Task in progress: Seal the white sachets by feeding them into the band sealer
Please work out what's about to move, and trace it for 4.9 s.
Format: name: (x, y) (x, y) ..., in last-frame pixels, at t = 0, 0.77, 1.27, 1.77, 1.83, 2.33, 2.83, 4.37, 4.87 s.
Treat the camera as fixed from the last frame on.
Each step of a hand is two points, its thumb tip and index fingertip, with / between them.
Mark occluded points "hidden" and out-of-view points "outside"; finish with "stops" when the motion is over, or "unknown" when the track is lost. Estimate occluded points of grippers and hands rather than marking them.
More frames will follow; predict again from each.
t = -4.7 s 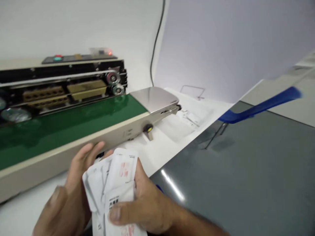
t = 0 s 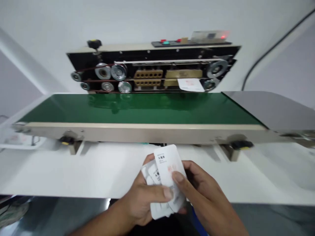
stack of white sachets: (160, 187) (165, 194) (167, 191) (169, 188) (168, 186) (178, 198) (174, 189) (162, 180) (162, 182)
white sachet: (169, 167) (203, 175) (264, 105) (219, 91) (214, 90) stops
white sachet: hidden hidden hidden (177, 177) (176, 174) (215, 164) (230, 90) (177, 90) (177, 90)
white sachet: hidden hidden hidden hidden hidden hidden hidden (193, 186) (235, 154)
right hand: (173, 169)/(169, 164) (210, 176)/(216, 139) (280, 100)/(302, 89) unknown

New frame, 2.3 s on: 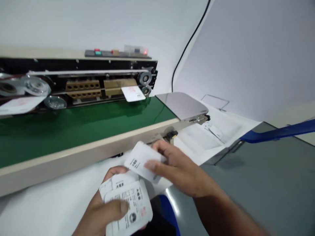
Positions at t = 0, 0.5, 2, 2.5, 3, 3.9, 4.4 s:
stack of white sachets: (126, 205) (124, 196) (109, 194) (110, 195) (111, 197) (131, 192) (118, 192)
white sachet: (144, 161) (158, 91) (102, 99) stops
white sachet: hidden hidden (133, 188) (158, 145) (146, 123) (127, 90) (127, 90)
white sachet: hidden hidden hidden hidden (113, 200) (136, 148) (159, 89)
white sachet: hidden hidden hidden hidden hidden (133, 185) (118, 180)
left hand: (130, 198)/(126, 170) (120, 192)/(117, 169) (117, 190)/(110, 163) unknown
right hand: (149, 157)/(154, 156) (159, 90)/(158, 89) (131, 192)/(127, 167) (158, 138)/(157, 137) unknown

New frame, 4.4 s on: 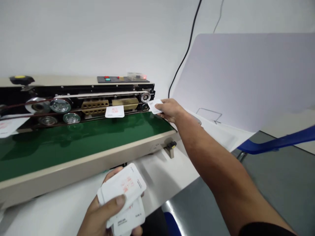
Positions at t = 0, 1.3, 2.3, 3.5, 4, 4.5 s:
white sachet: (156, 106) (29, 125) stops
white sachet: (123, 187) (150, 106) (128, 109) stops
white sachet: hidden (124, 189) (160, 152) (147, 104) (67, 117) (67, 117)
white sachet: hidden hidden (124, 196) (132, 190) (141, 156) (152, 105)
left hand: (125, 189)/(116, 169) (130, 194)/(117, 170) (121, 187)/(113, 168) (123, 196)/(114, 167) (124, 183)/(116, 165) (115, 183)/(112, 165)
right hand: (154, 106)/(154, 104) (151, 104)/(151, 103) (164, 150)/(157, 122) (148, 103)/(151, 102) (143, 152)/(143, 151) (153, 104)/(153, 103)

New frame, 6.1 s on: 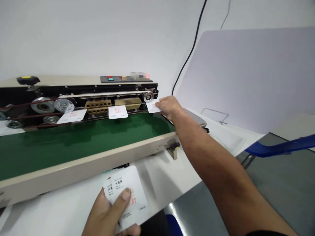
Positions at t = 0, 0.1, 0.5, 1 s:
stack of white sachets: hidden (126, 195) (120, 187) (122, 193)
white sachet: (154, 106) (151, 106) (141, 109) (141, 109)
white sachet: hidden (130, 194) (131, 172) (159, 106)
right hand: (154, 105)/(156, 103) (153, 105)/(155, 103) (133, 172)/(134, 169) (159, 105)/(159, 104)

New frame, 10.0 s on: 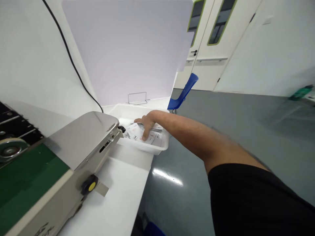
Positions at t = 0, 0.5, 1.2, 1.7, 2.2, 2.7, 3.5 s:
bunch of white sachets: (146, 134) (146, 137) (147, 140) (145, 140) (140, 140) (138, 141) (148, 119)
white plastic tray: (138, 130) (138, 130) (138, 130) (138, 130) (140, 136) (137, 138) (137, 142)
right hand: (145, 141)/(135, 122) (142, 141)/(138, 128) (149, 140)/(144, 135) (148, 151)/(141, 133) (140, 154)/(137, 137) (136, 154)/(136, 148) (150, 119)/(146, 113)

